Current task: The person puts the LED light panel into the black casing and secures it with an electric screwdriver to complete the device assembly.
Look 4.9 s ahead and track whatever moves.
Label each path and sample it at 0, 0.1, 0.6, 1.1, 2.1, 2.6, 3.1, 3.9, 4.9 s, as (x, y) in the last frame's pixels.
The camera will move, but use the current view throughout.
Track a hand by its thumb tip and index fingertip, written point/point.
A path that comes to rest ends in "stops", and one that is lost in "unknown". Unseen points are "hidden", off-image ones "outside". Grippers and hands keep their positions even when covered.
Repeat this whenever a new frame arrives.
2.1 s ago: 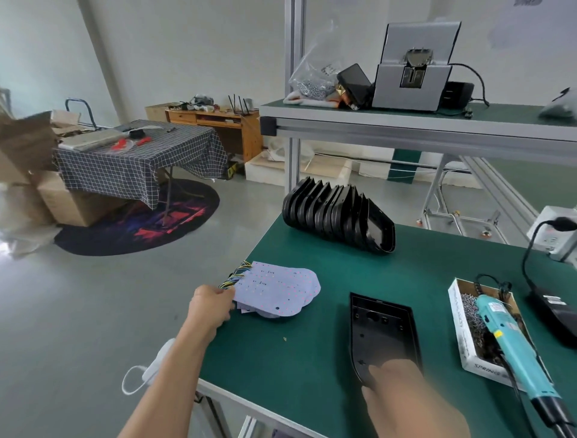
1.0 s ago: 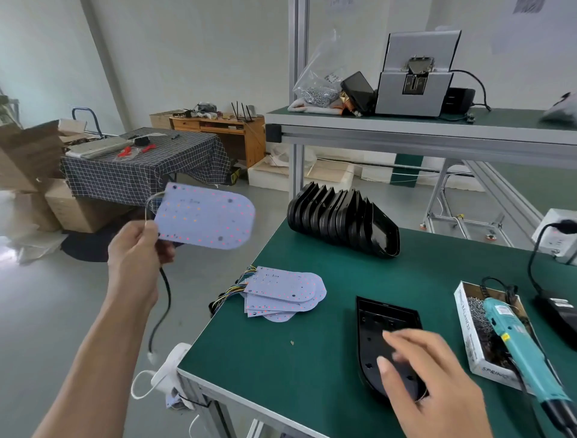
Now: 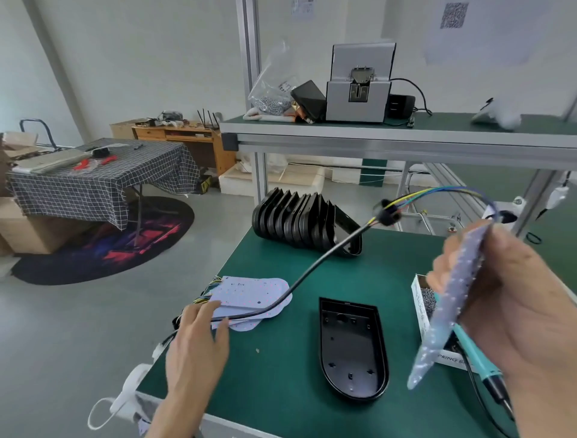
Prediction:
white LED panel with cable: (451, 303) (499, 285) (393, 334) (379, 367) (397, 340) (399, 361) (379, 370) (423, 377) (455, 309)
black plastic casing: (352, 349) (352, 349) (352, 349) (352, 349) (354, 337) (367, 342) (362, 341) (406, 313) (446, 218)
left hand: (227, 323)/(219, 302) (224, 332)/(220, 311) (251, 235)/(249, 262) (365, 254)/(373, 270) (337, 326)/(331, 319) (350, 337)/(340, 317) (367, 337)/(357, 313) (340, 328)/(338, 340) (361, 226)/(358, 183)
right hand: (516, 237)/(470, 246) (544, 210)/(516, 235) (425, 283)/(373, 278) (366, 297)/(345, 297) (408, 284)/(384, 285) (410, 302)/(380, 299) (379, 307)/(355, 307) (435, 322)/(400, 316) (461, 221)/(427, 227)

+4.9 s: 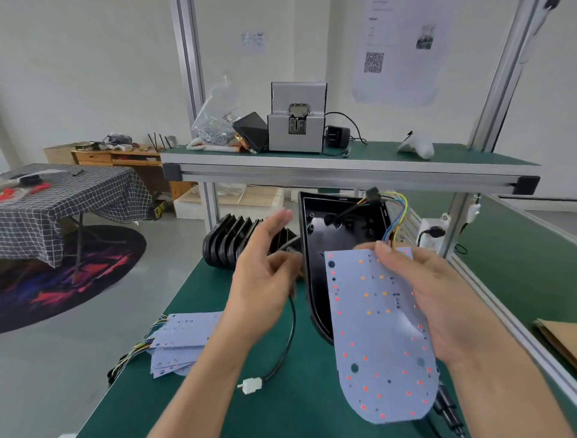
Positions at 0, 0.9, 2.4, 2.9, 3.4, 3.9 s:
white LED panel with cable: (380, 334) (334, 380) (326, 423) (329, 420) (330, 417) (322, 414)
black plastic casing: (343, 262) (316, 330) (300, 352) (302, 358) (303, 355) (307, 353)
left hand: (299, 256)/(293, 214) (274, 283)/(299, 272) (276, 293)/(293, 319) (276, 296)/(294, 314) (282, 295)/(297, 298) (288, 300)/(303, 294)
right hand: (379, 250)/(354, 255) (333, 323)/(322, 331) (296, 314)/(293, 312) (298, 321)/(287, 307) (298, 310)/(288, 306) (301, 311)/(292, 315)

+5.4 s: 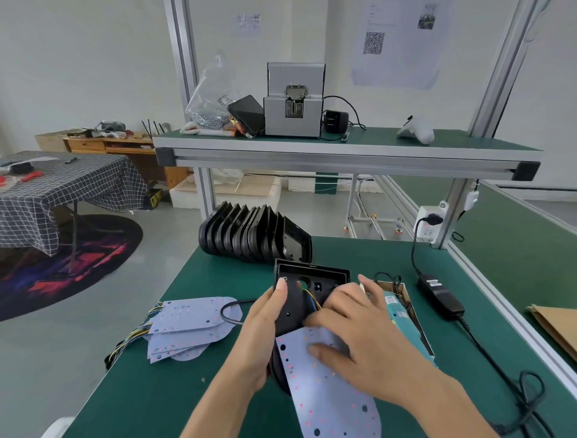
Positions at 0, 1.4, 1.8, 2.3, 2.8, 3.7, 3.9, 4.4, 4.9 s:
white LED panel with cable: (329, 388) (317, 339) (323, 341) (317, 342) (318, 346) (332, 345) (359, 344) hidden hidden
black plastic casing: (302, 323) (319, 340) (323, 342) (319, 344) (320, 348) (336, 345) (354, 342) (330, 369) (324, 360)
left hand: (286, 278)/(304, 289) (318, 299)/(315, 296) (316, 303)/(320, 296) (311, 303)/(313, 296) (305, 304)/(312, 301) (305, 300)/(319, 315) (291, 324)/(283, 292) (291, 297)/(292, 322) (311, 304)/(303, 326)
right hand: (309, 343)/(308, 324) (322, 301)/(320, 277) (336, 291)/(341, 263) (326, 285)/(330, 281) (319, 287)/(335, 290) (339, 290)/(345, 289) (366, 285)/(361, 287) (345, 308)/(333, 287) (316, 318)/(298, 289)

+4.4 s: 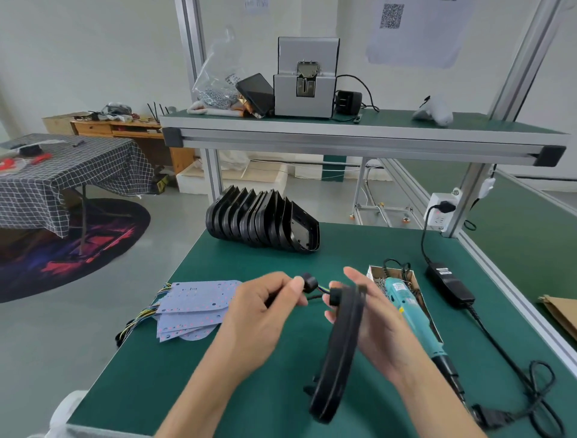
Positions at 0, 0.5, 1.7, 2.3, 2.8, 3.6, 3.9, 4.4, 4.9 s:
black plastic casing: (338, 352) (332, 343) (348, 348) (352, 350) (350, 351) (351, 340) (362, 337) (367, 343) (361, 352)
left hand: (300, 280)/(301, 305) (320, 288)/(312, 309) (341, 288)/(329, 315) (348, 294)/(332, 321) (348, 292)/(327, 315) (278, 260)/(294, 255) (335, 270)/(343, 269) (336, 288)/(340, 266) (333, 287)/(336, 270)
right hand: (354, 293)/(342, 272) (325, 302)/(308, 272) (352, 318)/(341, 292) (345, 322)/(339, 311) (346, 324)/(339, 311) (361, 294)/(349, 265) (369, 273)/(350, 251) (378, 270)/(347, 254) (378, 279)/(346, 254)

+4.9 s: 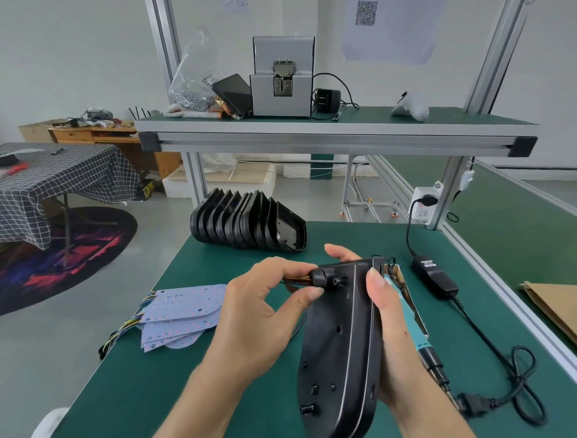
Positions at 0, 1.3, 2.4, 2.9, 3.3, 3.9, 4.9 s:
black plastic casing: (341, 350) (334, 350) (349, 340) (334, 313) (337, 324) (333, 327) (327, 316)
left hand: (313, 287)/(315, 270) (308, 298)/(308, 273) (324, 302)/(330, 291) (322, 317)/(320, 316) (330, 326)/(329, 329) (310, 301)/(318, 324) (333, 311)/(349, 345)
right hand: (353, 276)/(326, 252) (331, 307)/(316, 252) (344, 308)/(335, 250) (327, 306)/(329, 298) (339, 309)/(357, 323) (344, 306)/(353, 314) (341, 308)/(359, 321)

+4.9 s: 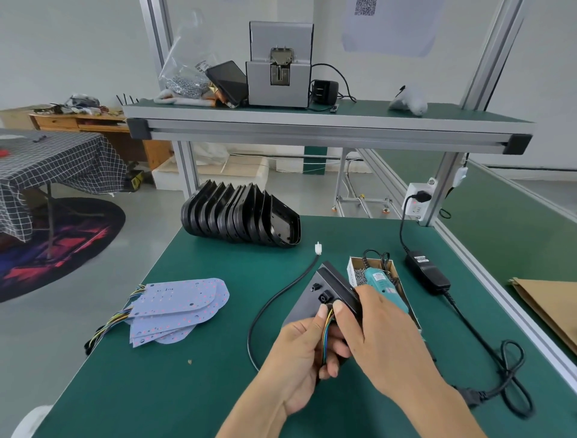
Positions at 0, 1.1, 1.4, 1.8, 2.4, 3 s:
left hand: (330, 306)/(345, 340) (333, 307)/(347, 355) (332, 313)/(355, 347) (334, 310)/(349, 348) (322, 328)/(320, 341) (331, 333)/(330, 359)

